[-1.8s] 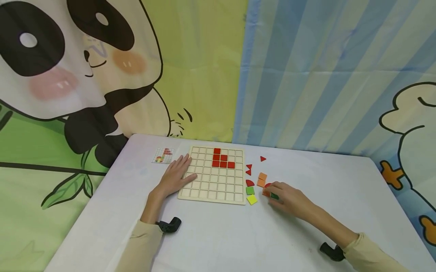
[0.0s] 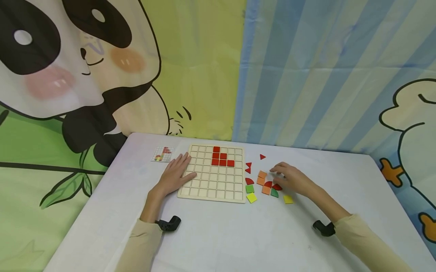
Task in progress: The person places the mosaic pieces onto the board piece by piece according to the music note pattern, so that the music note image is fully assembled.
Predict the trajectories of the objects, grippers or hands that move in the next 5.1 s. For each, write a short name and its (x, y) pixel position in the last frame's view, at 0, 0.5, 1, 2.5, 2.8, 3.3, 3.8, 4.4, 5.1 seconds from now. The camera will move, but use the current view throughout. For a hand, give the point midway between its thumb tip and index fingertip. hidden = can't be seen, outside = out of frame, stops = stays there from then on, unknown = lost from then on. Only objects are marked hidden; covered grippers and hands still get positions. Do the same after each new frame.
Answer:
small red triangle tile: (249, 164) (249, 164) (249, 164) (249, 165) (244, 155) (223, 151) stops
right hand: (270, 178) (265, 188) (255, 201) (247, 169) (239, 158) (220, 152) (226, 150) (259, 159) (259, 160)

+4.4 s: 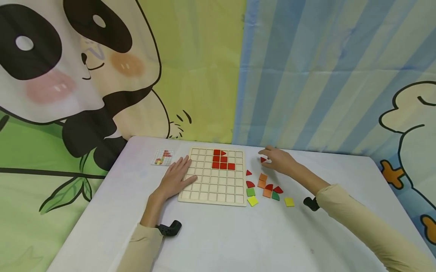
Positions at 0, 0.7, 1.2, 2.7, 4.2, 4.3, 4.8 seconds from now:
small red triangle tile: (263, 160) (262, 160) (262, 159) (231, 159) stops
right hand: (259, 161) (259, 162) (259, 162) (228, 162) (245, 178) stops

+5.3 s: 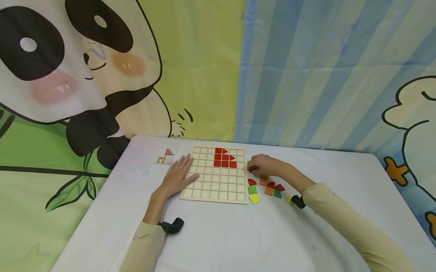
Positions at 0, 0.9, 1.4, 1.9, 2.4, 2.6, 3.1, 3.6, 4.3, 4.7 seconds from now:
small red triangle tile: (251, 169) (239, 164) stops
orange square tile: (264, 175) (264, 175) (264, 175) (265, 175) (263, 174) (249, 170) (219, 170) stops
right hand: (249, 175) (238, 168) (252, 176) (265, 180) (260, 178) (245, 175) (216, 173) (214, 175) (267, 190) (269, 195)

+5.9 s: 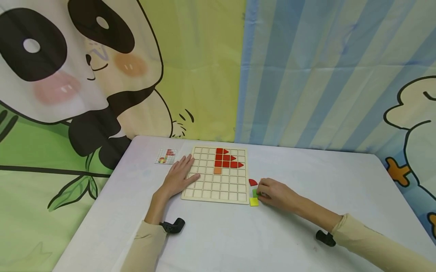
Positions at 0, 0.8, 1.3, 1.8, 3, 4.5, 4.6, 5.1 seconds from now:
light green square tile: (256, 193) (224, 180) (217, 178) stops
orange square tile: hidden hidden hidden hidden (270, 190) (225, 187) (222, 186) (216, 185)
right hand: (257, 199) (224, 185) (217, 182) (217, 183) (270, 198) (224, 192) (220, 191) (213, 191)

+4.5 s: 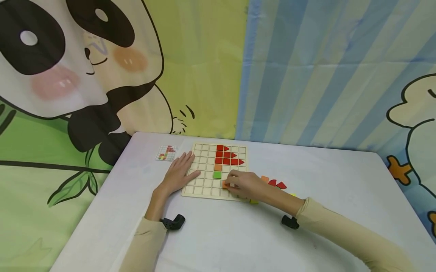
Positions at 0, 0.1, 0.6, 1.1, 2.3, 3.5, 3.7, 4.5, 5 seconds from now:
orange square tile: (225, 184) (222, 184) (216, 183) stops
red quarter-circle tile: (281, 185) (281, 185) (281, 185) (281, 185) (281, 185) (281, 184) (281, 184) (278, 179) (225, 188)
right hand: (225, 190) (221, 189) (214, 189) (219, 189) (284, 185) (279, 186) (277, 187) (272, 184) (223, 192)

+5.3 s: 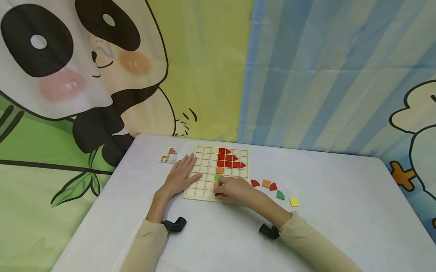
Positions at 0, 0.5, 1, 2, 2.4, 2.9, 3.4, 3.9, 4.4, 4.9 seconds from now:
right hand: (215, 198) (214, 201) (214, 202) (213, 201) (214, 200) (216, 200) (218, 201) (217, 200) (248, 204) (281, 196)

